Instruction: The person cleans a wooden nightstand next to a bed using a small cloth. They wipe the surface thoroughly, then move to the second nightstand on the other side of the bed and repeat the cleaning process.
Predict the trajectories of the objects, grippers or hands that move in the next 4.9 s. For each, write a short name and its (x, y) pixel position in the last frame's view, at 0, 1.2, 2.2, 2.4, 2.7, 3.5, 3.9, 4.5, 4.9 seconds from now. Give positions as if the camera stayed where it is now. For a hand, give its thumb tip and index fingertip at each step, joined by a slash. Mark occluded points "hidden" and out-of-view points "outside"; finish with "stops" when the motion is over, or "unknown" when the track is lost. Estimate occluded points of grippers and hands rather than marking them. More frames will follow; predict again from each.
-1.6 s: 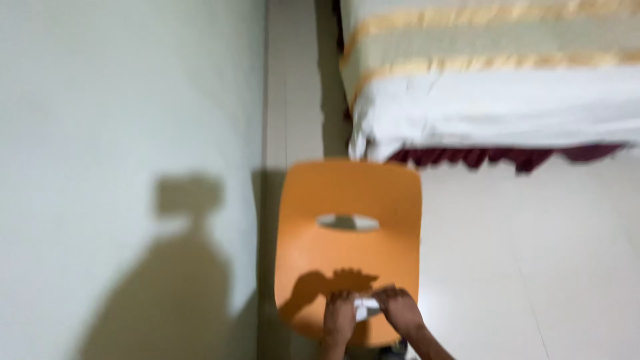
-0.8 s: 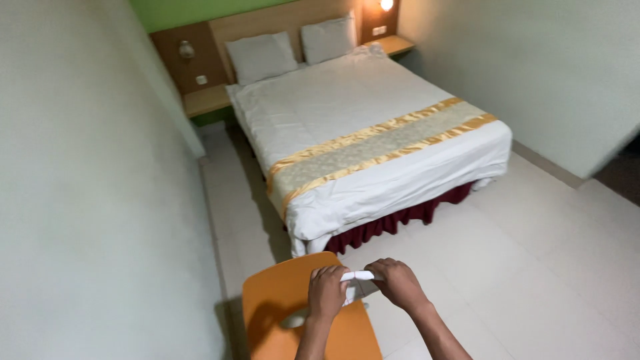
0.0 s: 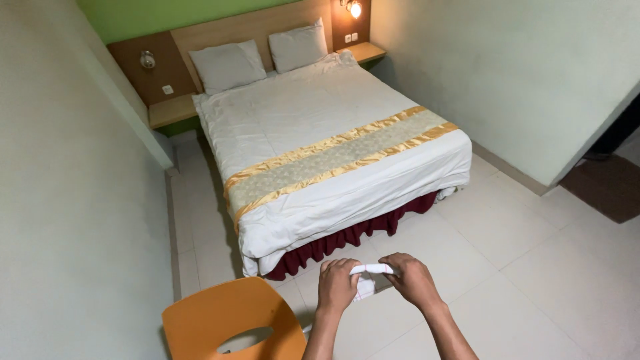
white cloth with red checks: (369, 279) (407, 207) (459, 139) (466, 125) (477, 113) (499, 82) (494, 64) (498, 54) (513, 25)
left hand: (359, 274)/(358, 266) (398, 201)/(398, 195) (452, 136)/(451, 131) (458, 124)/(457, 120) (468, 109)/(468, 106) (493, 82)/(491, 77) (486, 65)/(485, 62) (493, 51)/(491, 48) (503, 30)/(507, 25)
right hand: (387, 274)/(382, 261) (422, 206)/(419, 195) (474, 135)/(470, 128) (478, 123)/(475, 115) (488, 112)/(486, 105) (509, 82)/(507, 75) (502, 64)/(501, 58) (504, 54)/(503, 49) (518, 31)/(520, 28)

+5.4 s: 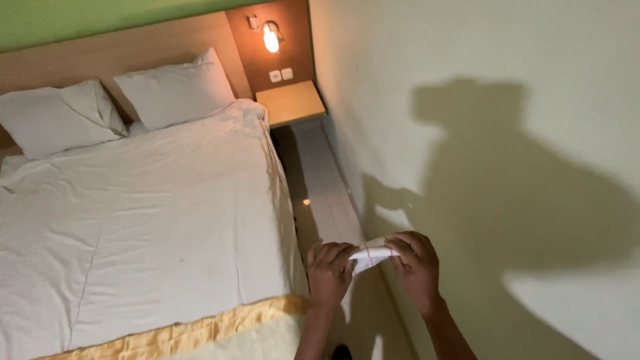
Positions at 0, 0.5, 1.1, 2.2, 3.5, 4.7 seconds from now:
white cloth with red checks: (372, 255) (334, 187) (318, 137) (289, 80) (294, 114) (294, 113)
left hand: (352, 258)/(355, 247) (320, 187)/(319, 177) (306, 134)/(304, 129) (280, 78)/(279, 75) (288, 114)/(287, 109) (292, 112)/(286, 106)
right hand: (393, 252)/(391, 240) (353, 182)/(348, 168) (328, 130)/(324, 122) (298, 77)/(296, 70) (300, 112)/(298, 106) (293, 111)/(295, 104)

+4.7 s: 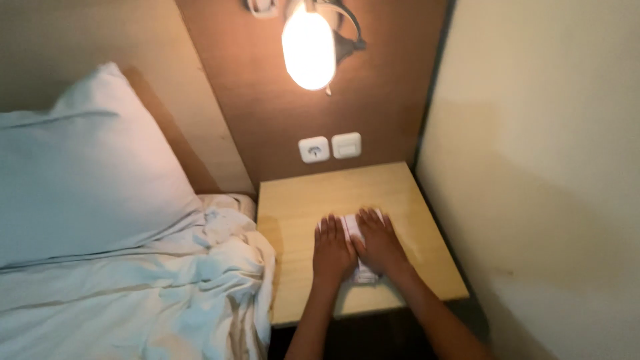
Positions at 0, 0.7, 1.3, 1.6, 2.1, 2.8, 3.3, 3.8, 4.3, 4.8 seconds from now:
white cloth with red checks: (356, 245) (370, 245) (373, 250) (377, 246) (383, 254) (392, 258) (397, 267) (403, 270) (405, 262) (410, 263)
left hand: (348, 241)/(335, 220) (365, 240)/(351, 219) (370, 244)/(355, 222) (373, 242)/(358, 220) (379, 249)/(363, 225) (387, 252)/(370, 228) (394, 260)/(374, 235) (400, 264)/(380, 237) (405, 257)/(385, 232) (411, 260)/(391, 232)
right hand: (354, 240)/(360, 218) (370, 238)/(375, 215) (374, 244)/(379, 220) (377, 240)/(382, 217) (384, 247)/(390, 224) (393, 248)/(397, 227) (398, 258)/(402, 236) (405, 262)/(409, 239) (410, 252)/(412, 231) (417, 254)/(419, 233)

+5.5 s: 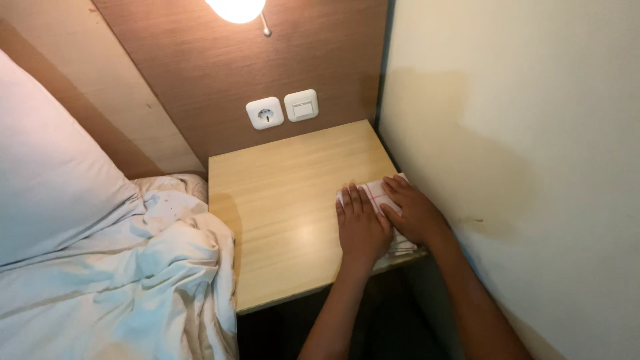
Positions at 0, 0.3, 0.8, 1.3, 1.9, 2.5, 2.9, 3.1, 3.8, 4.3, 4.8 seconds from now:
white cloth with red checks: (380, 218) (378, 213) (377, 219) (369, 228) (356, 233) (348, 237) (343, 237) (341, 240) (328, 243) (323, 246) (316, 244)
left hand: (380, 213)/(358, 188) (380, 211)/(358, 185) (376, 215)/(354, 189) (369, 222)/(348, 196) (357, 228)/(335, 203) (347, 231)/(326, 206) (341, 232)/(321, 207) (340, 234)/(319, 210) (328, 239)/(307, 213) (324, 242)/(303, 216) (317, 240)/(296, 216)
right hand: (385, 207)/(386, 184) (383, 205)/(385, 181) (380, 210)/(384, 186) (373, 216)/(377, 191) (360, 223)/(364, 198) (351, 226)/(354, 201) (346, 226)/(349, 201) (344, 229)/(348, 203) (332, 232)/(335, 208) (327, 237)/(330, 210) (321, 234)/(324, 208)

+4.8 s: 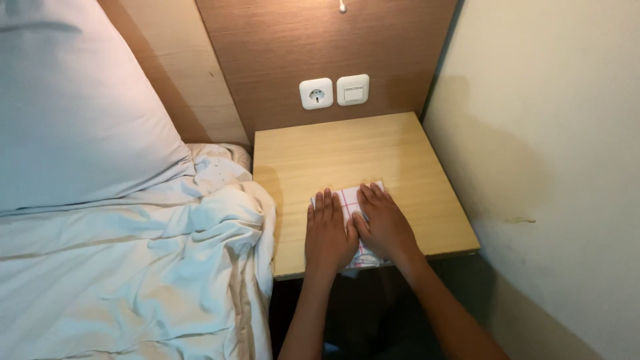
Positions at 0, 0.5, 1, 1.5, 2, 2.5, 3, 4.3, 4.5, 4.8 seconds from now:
white cloth with red checks: (349, 225) (345, 223) (339, 224) (333, 233) (326, 238) (318, 234) (306, 230) (308, 208) (310, 202) (310, 203)
left hand: (350, 221)/(332, 195) (346, 218)/(328, 193) (340, 220)/(322, 194) (333, 228)/(316, 202) (327, 232)/(309, 206) (317, 229)/(300, 203) (303, 226)/(288, 200) (307, 204)/(292, 181) (307, 198)/(292, 175) (307, 199)/(292, 176)
right hand: (356, 215)/(361, 191) (351, 213)/(356, 190) (345, 214)/(350, 191) (339, 221)/(344, 197) (331, 227)/(338, 203) (322, 224)/(329, 200) (307, 220)/(315, 196) (312, 198)/(316, 176) (312, 190)/(315, 170) (313, 191)/(317, 169)

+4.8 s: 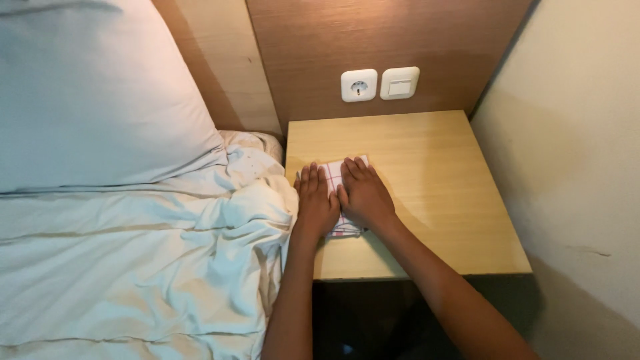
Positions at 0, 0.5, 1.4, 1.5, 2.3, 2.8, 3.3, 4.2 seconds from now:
white cloth with red checks: (336, 198) (333, 188) (327, 180) (327, 180) (328, 175) (328, 167) (330, 169) (341, 167)
left hand: (333, 193)/(320, 168) (331, 184)/(318, 160) (326, 177)/(312, 153) (326, 177)/(312, 154) (324, 169)/(313, 147) (323, 161)/(314, 140) (326, 162)/(317, 141) (335, 163)/(328, 143)
right hand: (341, 187)/(346, 164) (338, 178)/(343, 157) (332, 170)/(335, 150) (333, 170)/(336, 149) (332, 164)/(337, 144) (330, 156)/(337, 136) (335, 159)/(341, 140) (345, 160)/(352, 140)

